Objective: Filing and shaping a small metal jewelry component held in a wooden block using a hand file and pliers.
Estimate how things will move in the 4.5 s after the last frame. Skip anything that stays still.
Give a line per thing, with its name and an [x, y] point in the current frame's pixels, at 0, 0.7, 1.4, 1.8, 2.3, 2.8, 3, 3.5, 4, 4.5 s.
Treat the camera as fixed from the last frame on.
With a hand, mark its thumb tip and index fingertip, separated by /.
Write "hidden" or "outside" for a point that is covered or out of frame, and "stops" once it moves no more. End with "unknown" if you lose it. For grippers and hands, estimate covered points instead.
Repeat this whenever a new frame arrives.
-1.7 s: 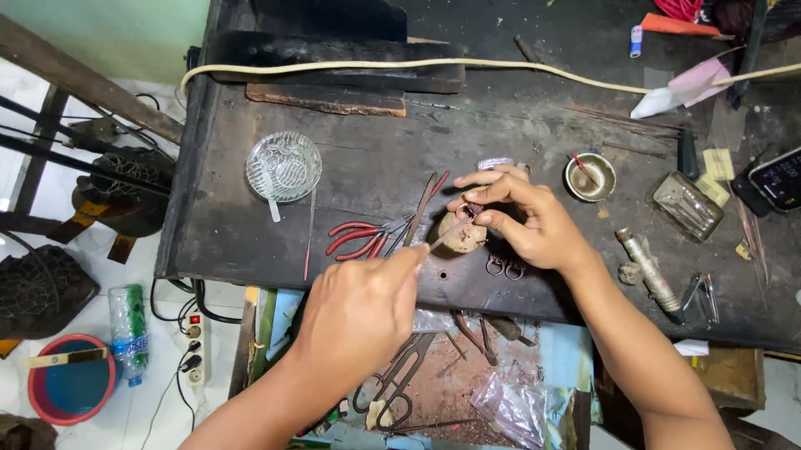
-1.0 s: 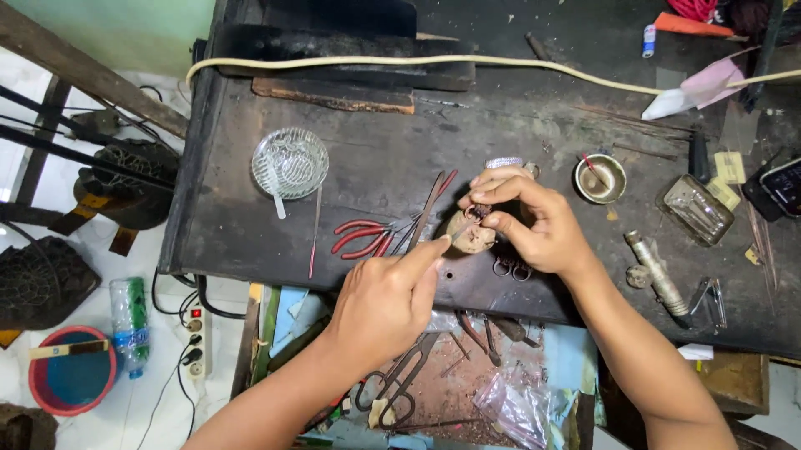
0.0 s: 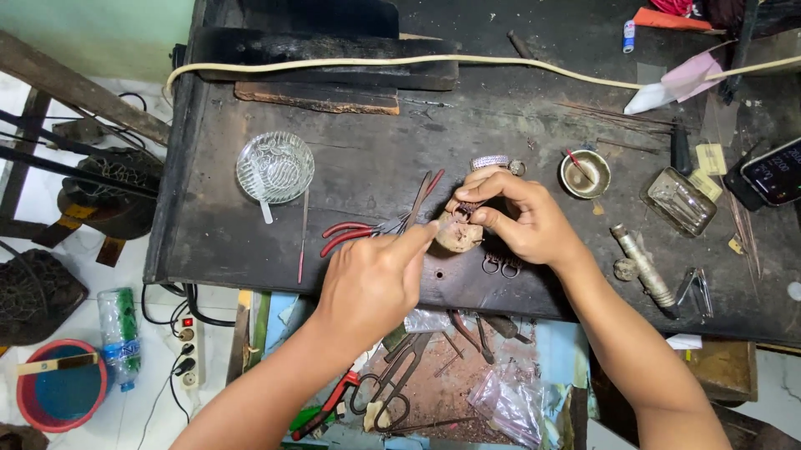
slim metal hand file: [451, 217] [443, 237] [445, 238] [447, 218] [428, 206] [451, 231] stops
copper ring with ornate setting: [464, 212] [464, 212] [462, 211] [462, 208] [500, 201] [488, 269] [493, 279] [495, 289] [502, 280] [504, 278]
left hand: [413, 250]/[431, 232] [399, 283]/[411, 259] [405, 281]/[421, 254] [407, 248]/[425, 229] [395, 249]/[400, 237] [421, 267]/[422, 262] [423, 266]/[422, 258] [423, 265]/[418, 264] stops
right hand: [472, 213]/[465, 203] [474, 211]/[461, 200] [476, 210]/[453, 203] [471, 209]/[450, 201] [490, 212]/[517, 201] [470, 285]/[531, 275] [473, 295]/[541, 281] [477, 304]/[538, 288] [491, 305]/[522, 293] [503, 302]/[526, 294]

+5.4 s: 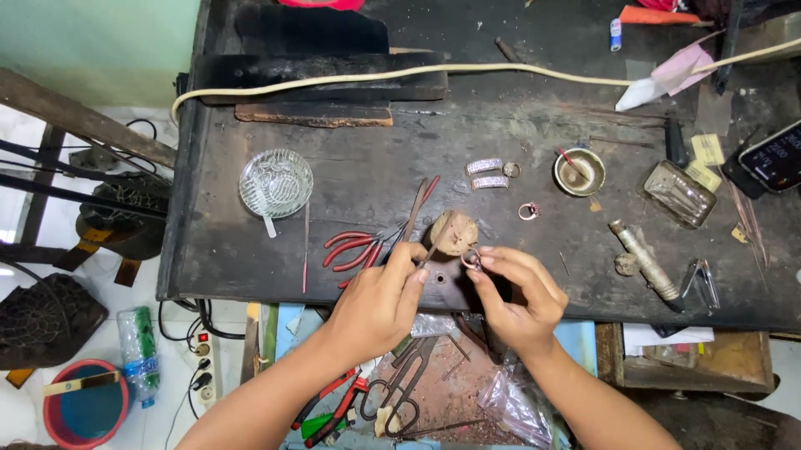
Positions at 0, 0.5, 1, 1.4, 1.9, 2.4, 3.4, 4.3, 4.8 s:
slim metal hand file: [437, 240] [449, 254] [461, 255] [459, 260] [463, 244] [465, 248] [456, 262] [459, 245] [461, 242]
left hand: [416, 276]/[425, 261] [426, 317]/[436, 278] [434, 306]/[444, 278] [432, 310]/[440, 282] [442, 298]/[451, 267] [449, 305]/[452, 276] [434, 311]/[444, 283] [431, 290]/[443, 263] [429, 292]/[443, 266]

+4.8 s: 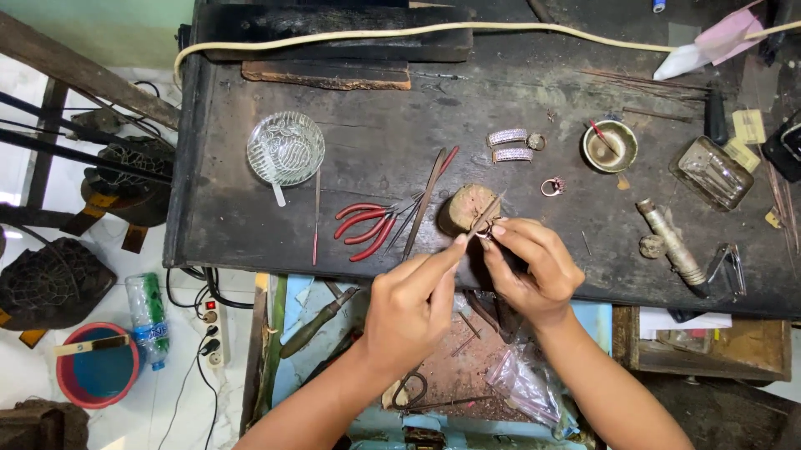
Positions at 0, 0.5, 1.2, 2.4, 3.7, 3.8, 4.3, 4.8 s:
slim metal hand file: [483, 216] [474, 227] [488, 205] [485, 205] [482, 209] [472, 231] stops
left hand: [447, 268]/[463, 242] [439, 280]/[455, 252] [448, 254]/[465, 230] [440, 255]/[458, 229] [445, 257]/[464, 242] [433, 280]/[447, 252] [426, 285]/[440, 259] [432, 278]/[441, 258]

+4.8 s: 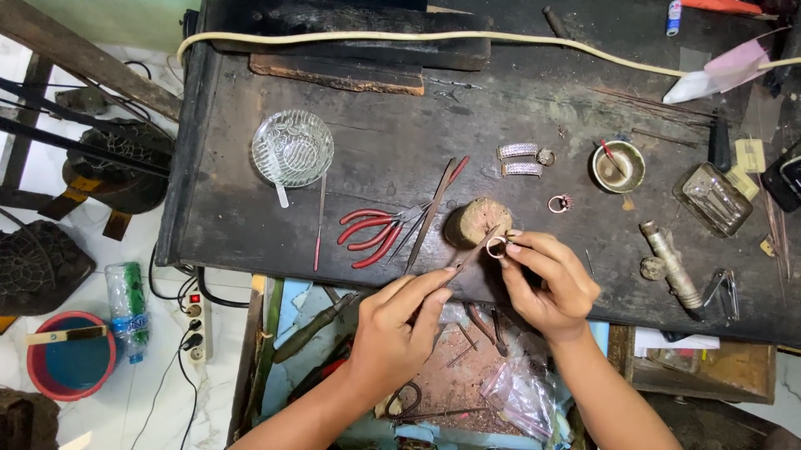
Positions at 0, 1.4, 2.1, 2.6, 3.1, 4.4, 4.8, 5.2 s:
slim metal hand file: [478, 247] [497, 223] [490, 243] [502, 221] [488, 234] [460, 247] [491, 237] [497, 230]
left hand: [442, 292]/[451, 272] [450, 273]/[475, 246] [451, 289]/[469, 264] [460, 263]/[485, 250] [450, 283]/[464, 258] [440, 309]/[443, 271] [459, 296]/[471, 263] [467, 292]/[477, 259]

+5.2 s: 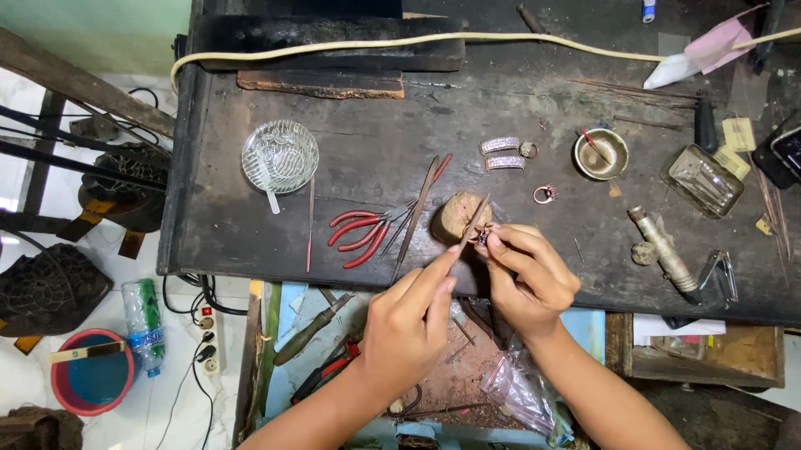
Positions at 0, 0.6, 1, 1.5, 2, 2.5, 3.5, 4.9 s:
slim metal hand file: [473, 221] [474, 234] [483, 213] [473, 239] [484, 208] [471, 240] [470, 238] [481, 220]
left hand: [447, 283]/[455, 250] [439, 285]/[457, 258] [449, 265]/[463, 236] [438, 292]/[456, 267] [455, 259]/[472, 245] [439, 295]/[452, 266] [444, 290]/[454, 266] [461, 270]/[475, 251]

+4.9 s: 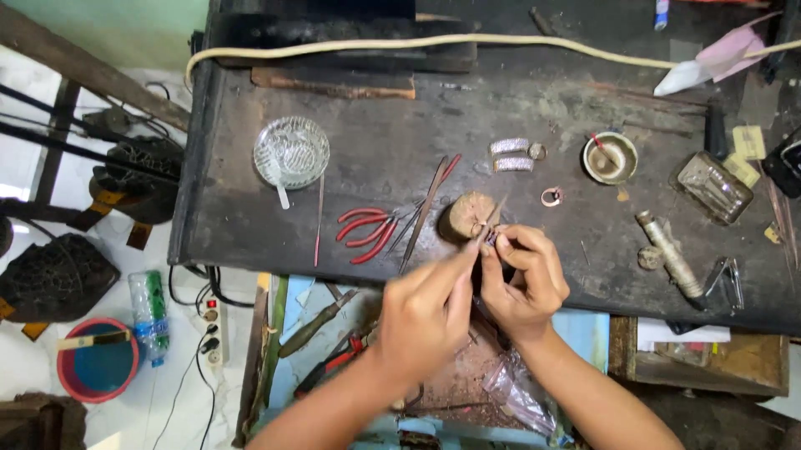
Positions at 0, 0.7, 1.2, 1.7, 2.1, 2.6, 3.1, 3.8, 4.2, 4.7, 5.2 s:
slim metal hand file: [491, 220] [484, 201] [486, 211] [480, 231] [488, 206] [477, 233] [478, 207] [476, 216] [480, 202] [481, 205] [482, 209]
left hand: [469, 270]/[484, 251] [465, 252]/[473, 231] [468, 259]/[478, 242] [463, 282]/[472, 261] [468, 258]/[478, 231] [464, 290]/[469, 267] [469, 259]/[476, 238] [467, 264]/[479, 255] [473, 252]/[485, 240] [465, 250]/[475, 232] [462, 258]/[468, 237]

